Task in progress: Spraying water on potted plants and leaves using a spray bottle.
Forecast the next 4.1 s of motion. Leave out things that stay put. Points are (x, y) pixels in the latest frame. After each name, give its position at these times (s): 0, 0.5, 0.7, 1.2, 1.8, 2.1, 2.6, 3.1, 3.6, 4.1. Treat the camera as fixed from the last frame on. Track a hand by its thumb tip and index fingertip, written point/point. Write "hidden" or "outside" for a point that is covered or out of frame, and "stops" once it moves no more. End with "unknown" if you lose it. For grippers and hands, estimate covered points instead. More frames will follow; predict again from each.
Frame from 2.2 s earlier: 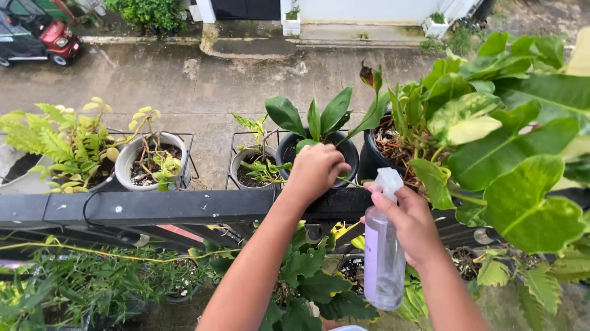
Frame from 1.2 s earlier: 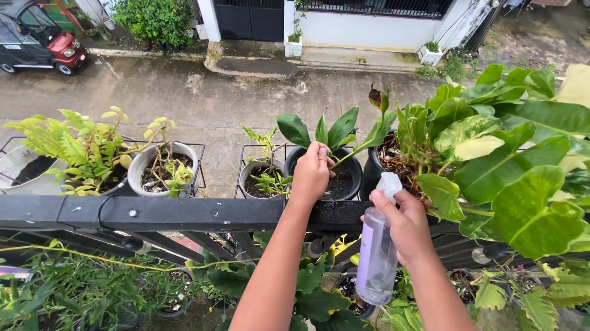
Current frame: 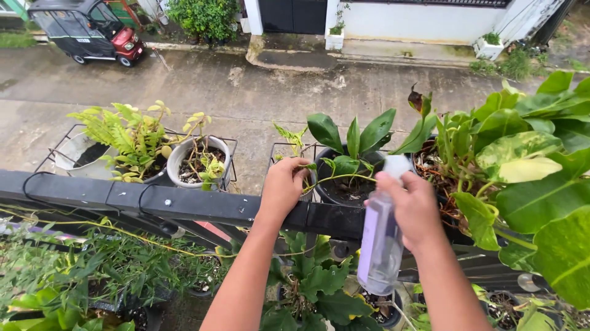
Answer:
clear spray bottle with lilac label: (383, 232) (388, 234) (376, 231) (324, 203) (329, 191) (330, 179) (324, 168) (322, 167) (333, 183) (328, 178)
left hand: (305, 171)/(307, 164) (331, 130)/(317, 118) (318, 122)/(318, 116) (309, 151)/(285, 123) (308, 136)/(309, 126) (306, 126)/(304, 116) (312, 110)/(308, 99) (303, 96)/(299, 98) (307, 119)/(305, 122) (296, 124)/(290, 117)
right hand: (382, 176)/(379, 179) (380, 179)/(377, 179) (362, 180)/(358, 183) (316, 145)/(317, 150) (314, 134)/(323, 127) (319, 120)/(331, 108) (306, 110)/(317, 91) (304, 108)/(313, 95) (321, 123)/(326, 123) (307, 124)/(314, 121)

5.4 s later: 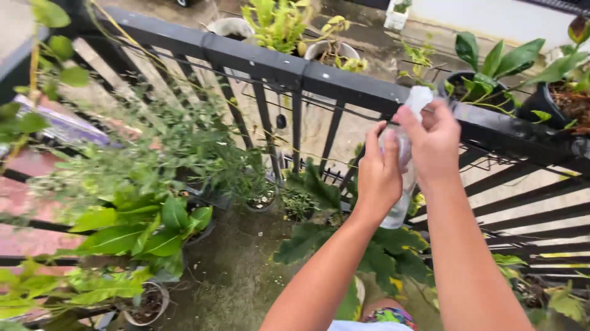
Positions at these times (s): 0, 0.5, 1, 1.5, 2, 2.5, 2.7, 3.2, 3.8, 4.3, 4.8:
clear spray bottle with lilac label: (401, 165) (348, 163) (339, 102) (371, 90) (378, 81) (318, 42) (301, 30) (293, 42) (280, 54) (284, 61) (285, 40)
left hand: (391, 132)/(385, 120) (329, 138)/(314, 121) (308, 67)/(306, 52) (339, 46)/(340, 40) (342, 53)/(349, 37) (273, 15)/outside (289, 3)/(283, 2) (292, 14)/(299, 19) (282, 30)/(291, 25) (293, 7)/outside outside/(303, 15)
right hand: (402, 111)/(411, 103) (342, 134)/(342, 124) (346, 56)/(350, 62) (379, 40)/(376, 57) (374, 40)/(368, 54) (305, 4)/(305, 18) outside/(291, 11) (284, 4)/(290, 22) (277, 20)/(280, 35) (280, 29)/(284, 42) (282, 3)/(283, 21)

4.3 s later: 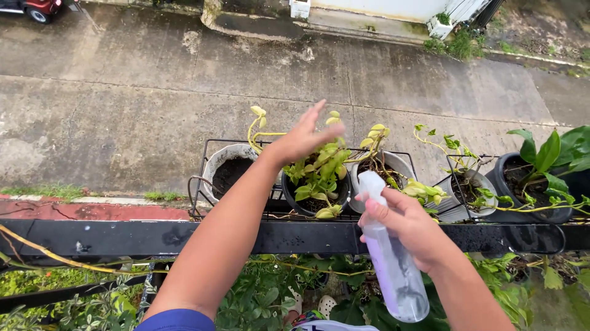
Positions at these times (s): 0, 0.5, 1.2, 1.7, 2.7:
clear spray bottle with lilac label: (391, 252) (389, 229) (426, 234) (498, 281) outside
left hand: (336, 134)/(327, 103) (313, 96)/(330, 124) (282, 88)/(289, 108) (267, 90)/(262, 105) outside
right hand: (369, 205)/(358, 202) (371, 177)/(355, 179) (423, 174)/(407, 177) (520, 235)/(488, 223) outside

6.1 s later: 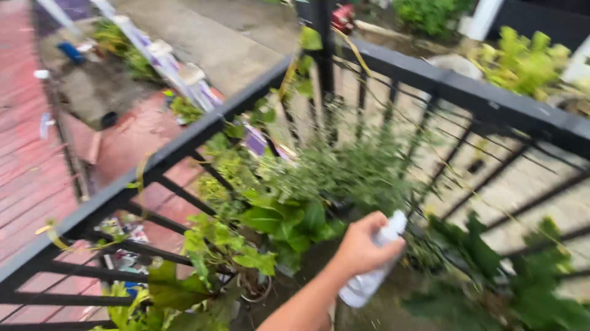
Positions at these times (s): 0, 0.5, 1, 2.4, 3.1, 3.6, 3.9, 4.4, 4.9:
clear spray bottle with lilac label: (373, 262) (345, 265) (286, 254) (318, 205) (380, 194) (429, 304) outside outside hidden
left hand: (399, 242)/(386, 233) (364, 239)/(355, 227) (299, 221)/(293, 219) (298, 166)/(314, 173) (357, 149)/(364, 149) (439, 170)/(450, 162) (549, 325)/(568, 325) outside unknown

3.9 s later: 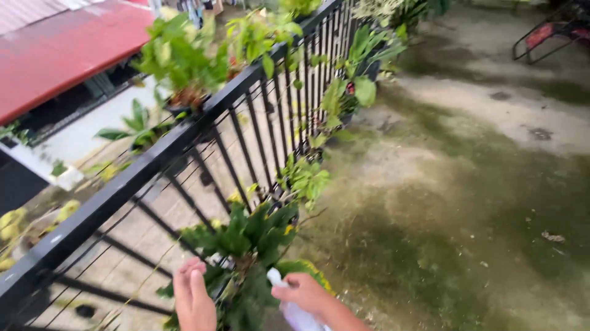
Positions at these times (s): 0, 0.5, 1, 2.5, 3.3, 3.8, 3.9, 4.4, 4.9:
clear spray bottle with lilac label: (299, 313) (402, 204) (429, 86) outside outside outside outside outside outside
left hand: (195, 273)/(195, 261) (342, 172)/(347, 171) (394, 64)/(401, 67) outside outside outside outside outside outside
right hand: (274, 292)/(278, 292) (391, 173)/(383, 173) (433, 64)/(426, 69) outside outside outside outside outside outside

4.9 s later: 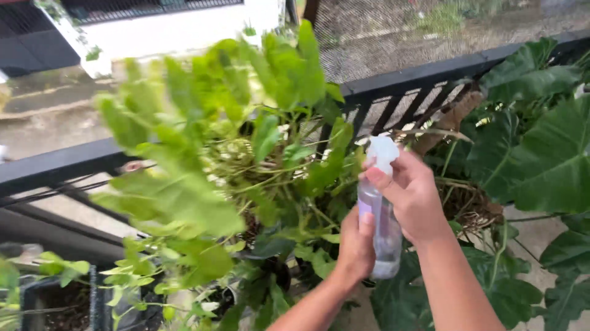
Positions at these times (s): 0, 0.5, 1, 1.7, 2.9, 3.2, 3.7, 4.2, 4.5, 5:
clear spray bottle with lilac label: (380, 213) (380, 153) (380, 183) (395, 229) (302, 279) (339, 274) (364, 220) (389, 256) (363, 284) (257, 306)
left hand: (366, 210)/(384, 208) (369, 154)/(372, 154) (362, 190)/(352, 181) (389, 205)/(331, 185) (303, 243)/(299, 230) (351, 238)/(345, 221) (376, 179)/(355, 175) (378, 219)/(365, 214) (348, 251)/(331, 238) (205, 292)/(212, 244)
right hand: (371, 171)/(369, 154) (367, 113)/(358, 80) (365, 152)/(347, 119) (369, 199)/(349, 155) (327, 220)/(321, 211) (360, 226)/(354, 216) (411, 207)/(402, 203) (387, 211)/(372, 209) (347, 242)/(324, 237) (242, 289)/(246, 259)

